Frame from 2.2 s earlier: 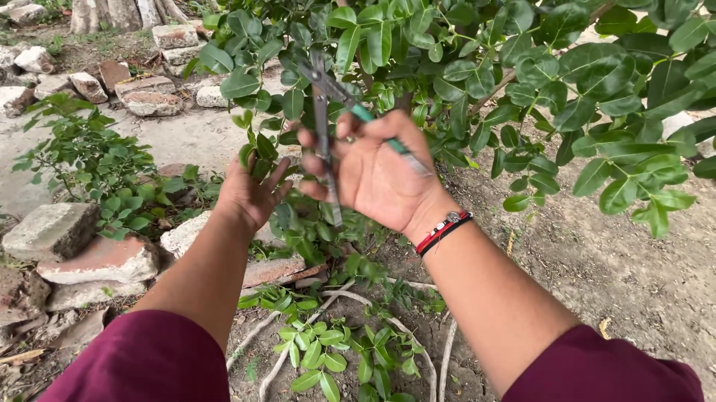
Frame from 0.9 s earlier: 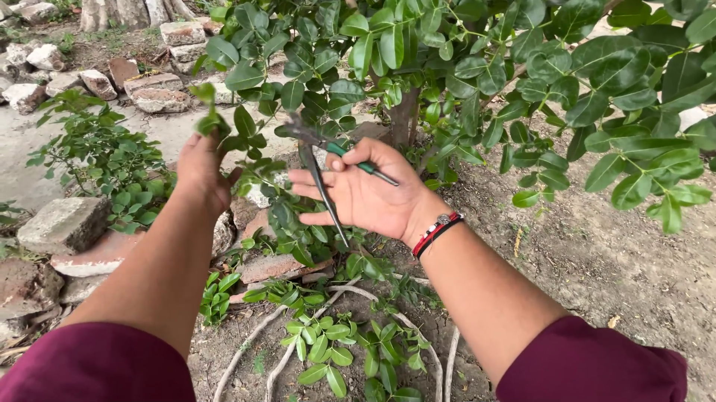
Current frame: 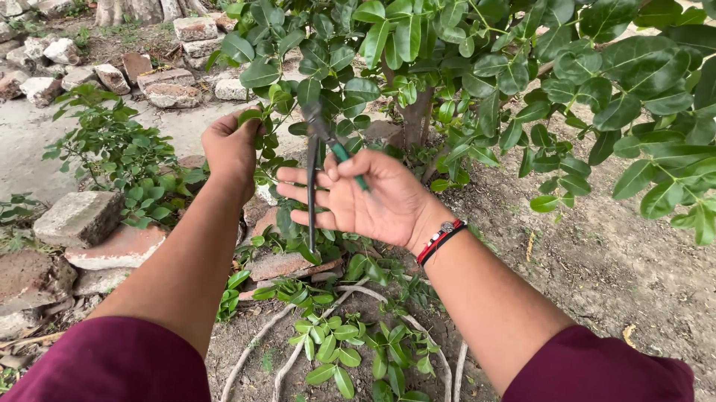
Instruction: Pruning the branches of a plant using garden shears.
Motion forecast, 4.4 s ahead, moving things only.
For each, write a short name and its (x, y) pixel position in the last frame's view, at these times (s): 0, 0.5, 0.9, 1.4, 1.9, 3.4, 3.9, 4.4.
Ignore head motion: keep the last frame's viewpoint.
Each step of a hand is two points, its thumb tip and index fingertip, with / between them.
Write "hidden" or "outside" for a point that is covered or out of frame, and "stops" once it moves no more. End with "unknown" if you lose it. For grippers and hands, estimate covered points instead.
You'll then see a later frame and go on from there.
green-handled garden shears: (323, 152) (317, 166) (320, 166) (251, 169) (253, 161) (367, 138) (377, 153) (373, 173)
leafy branch: (263, 125) (262, 124) (249, 121) (204, 91) (208, 84) (331, 128) (320, 124) (297, 103)
left hand: (256, 116)/(261, 113) (238, 116)/(266, 117) (239, 120)/(241, 114) (191, 101)/(196, 101) (186, 98)/(191, 100) (354, 167)/(339, 158) (304, 142)/(302, 147) (238, 136)/(246, 130)
right hand: (342, 164)/(333, 180) (318, 183)/(312, 187) (343, 167)/(330, 187) (269, 165)/(270, 188) (250, 147)/(269, 169) (359, 127)/(358, 143) (369, 138)/(369, 154) (361, 160)/(359, 171)

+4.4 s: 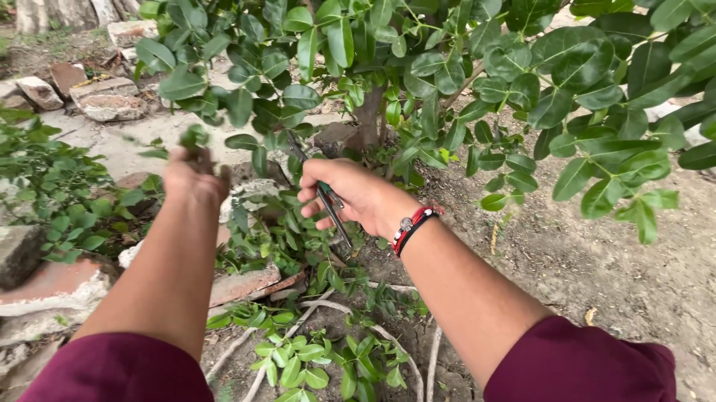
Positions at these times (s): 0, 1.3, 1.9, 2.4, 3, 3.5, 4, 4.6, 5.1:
green-handled garden shears: (319, 188) (327, 200) (278, 194) (234, 156) (236, 140) (244, 153) (241, 160) (245, 173) (247, 156)
leafy branch: (229, 117) (250, 137) (183, 134) (151, 65) (158, 61) (166, 76) (165, 82) (178, 83) (161, 78)
left hand: (180, 153)/(189, 147) (246, 159)/(254, 162) (184, 150)/(173, 159) (168, 103)/(175, 114) (177, 109)/(183, 131) (179, 118)/(186, 127) (192, 125)/(201, 134) (178, 129)/(195, 134) (171, 116)/(159, 116)
right hand: (305, 175)/(304, 187) (311, 193)/(315, 205) (277, 204)/(273, 216) (236, 152)/(223, 159) (229, 135)/(250, 146) (230, 145)/(242, 150) (222, 143)/(230, 146) (225, 157)/(231, 167) (231, 161)/(243, 165)

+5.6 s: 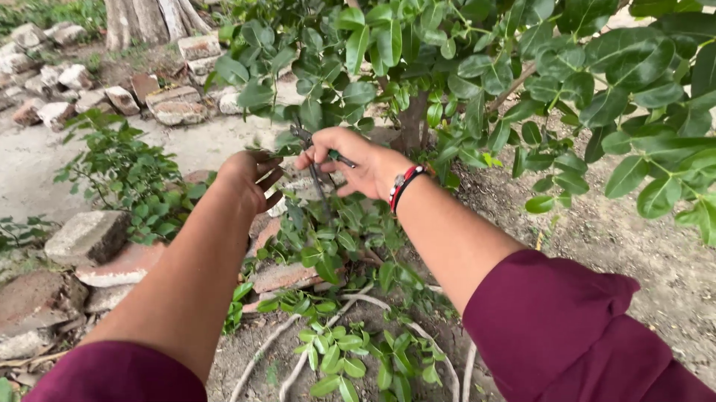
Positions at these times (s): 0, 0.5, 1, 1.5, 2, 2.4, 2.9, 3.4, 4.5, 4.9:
green-handled garden shears: (315, 160) (342, 167) (373, 155) (405, 174) (412, 191) (403, 191) (373, 175) (335, 155) (338, 197) (334, 224)
leafy branch: (285, 123) (285, 123) (285, 123) (375, 170) (397, 178) (398, 184) (358, 167) (291, 168) (292, 178) (300, 180)
left hand: (259, 155)/(265, 153) (281, 189)/(286, 209) (342, 216)/(320, 215) (369, 206)/(344, 174) (372, 192)/(360, 184) (364, 202)/(357, 185) (324, 192)/(318, 188) (235, 183)/(240, 185) (255, 189)/(259, 189) (273, 194)/(278, 183)
right hand: (316, 157)/(310, 166) (365, 167)/(360, 178) (412, 154)/(379, 178) (421, 168)/(409, 194) (419, 187)/(409, 213) (408, 189)/(401, 211) (409, 177)/(370, 194) (368, 176)/(344, 183) (359, 200)/(352, 215) (323, 223)/(335, 227)

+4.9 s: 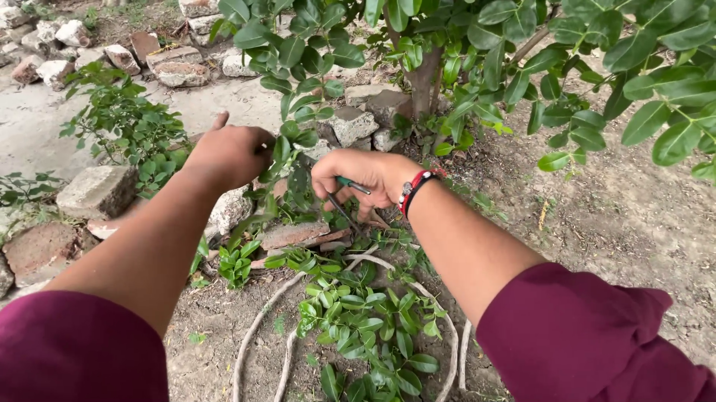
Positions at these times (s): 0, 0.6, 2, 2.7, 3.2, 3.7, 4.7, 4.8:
green-handled garden shears: (330, 188) (328, 174) (298, 186) (302, 195) (304, 189) (307, 190) (323, 231) (324, 230)
leafy branch: (291, 128) (282, 128) (297, 129) (295, 125) (299, 124) (296, 109) (308, 81) (306, 81)
left hand: (267, 157)/(273, 147) (258, 159)/(262, 146) (269, 167)/(268, 158) (275, 165)/(267, 155) (286, 162)/(271, 159) (288, 101)/(272, 98) (310, 124)/(305, 120) (312, 125)/(305, 121)
right hand: (318, 186)/(330, 191) (324, 171)/(321, 181) (308, 179)/(310, 189) (306, 188)/(310, 193) (303, 178)/(307, 186) (295, 179)/(306, 185) (293, 206)/(305, 215) (288, 205)/(304, 212)

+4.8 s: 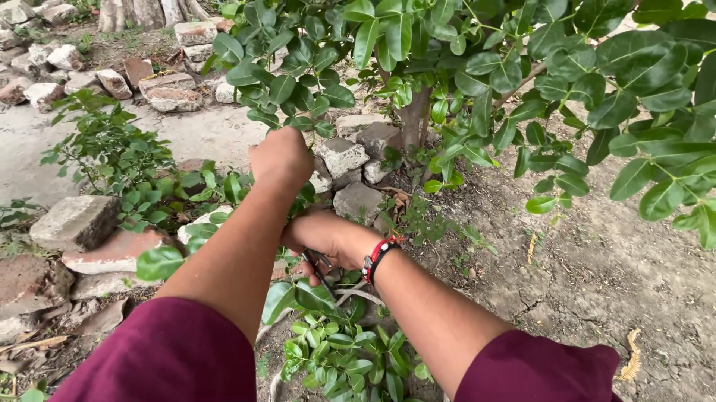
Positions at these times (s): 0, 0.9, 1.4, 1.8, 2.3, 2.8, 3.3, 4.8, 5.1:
green-handled garden shears: (312, 266) (328, 173) (314, 177) (315, 188) (314, 189) (321, 201) (306, 229) (327, 182) (305, 186)
leafy branch: (296, 123) (288, 119) (282, 119) (281, 120) (282, 122) (281, 135) (284, 153) (268, 153) (265, 153)
left hand: (302, 157)/(296, 153) (284, 151)/(278, 147) (279, 159)/(268, 151) (276, 155)/(266, 150) (277, 160)/(270, 152) (283, 169)/(274, 166) (294, 163)/(290, 162) (269, 153)/(277, 160) (263, 152)/(271, 159)
right hand: (276, 241)/(292, 248) (326, 197)/(327, 193) (311, 192)/(320, 194) (304, 195)/(310, 199) (306, 171)/(293, 190) (316, 203)/(320, 206) (310, 232)/(293, 244) (342, 199)/(314, 193) (309, 209)/(296, 205)

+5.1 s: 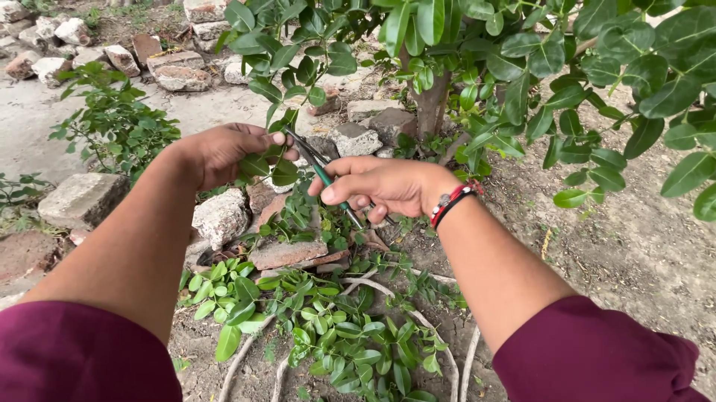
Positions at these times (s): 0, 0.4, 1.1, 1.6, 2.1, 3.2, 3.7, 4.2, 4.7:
green-handled garden shears: (322, 175) (326, 173) (337, 173) (332, 167) (338, 151) (396, 138) (369, 129) (393, 169) (391, 104)
leafy branch: (280, 140) (283, 125) (315, 90) (301, 94) (301, 86) (306, 91) (309, 90) (312, 89) (321, 83)
left hand: (278, 138)/(286, 146) (282, 130)/(282, 139) (322, 72)/(303, 67) (320, 91)/(296, 89) (315, 79)/(319, 81) (320, 94)/(315, 95) (322, 89)/(320, 90) (317, 90)/(312, 91) (327, 82)/(317, 84)
right hand: (326, 199)/(311, 194) (326, 193)/(322, 188) (339, 205)/(345, 204) (334, 204)/(339, 202) (341, 169)/(322, 170) (416, 163)/(372, 159) (373, 136)/(337, 143) (421, 187)/(380, 201) (426, 95)/(363, 114)

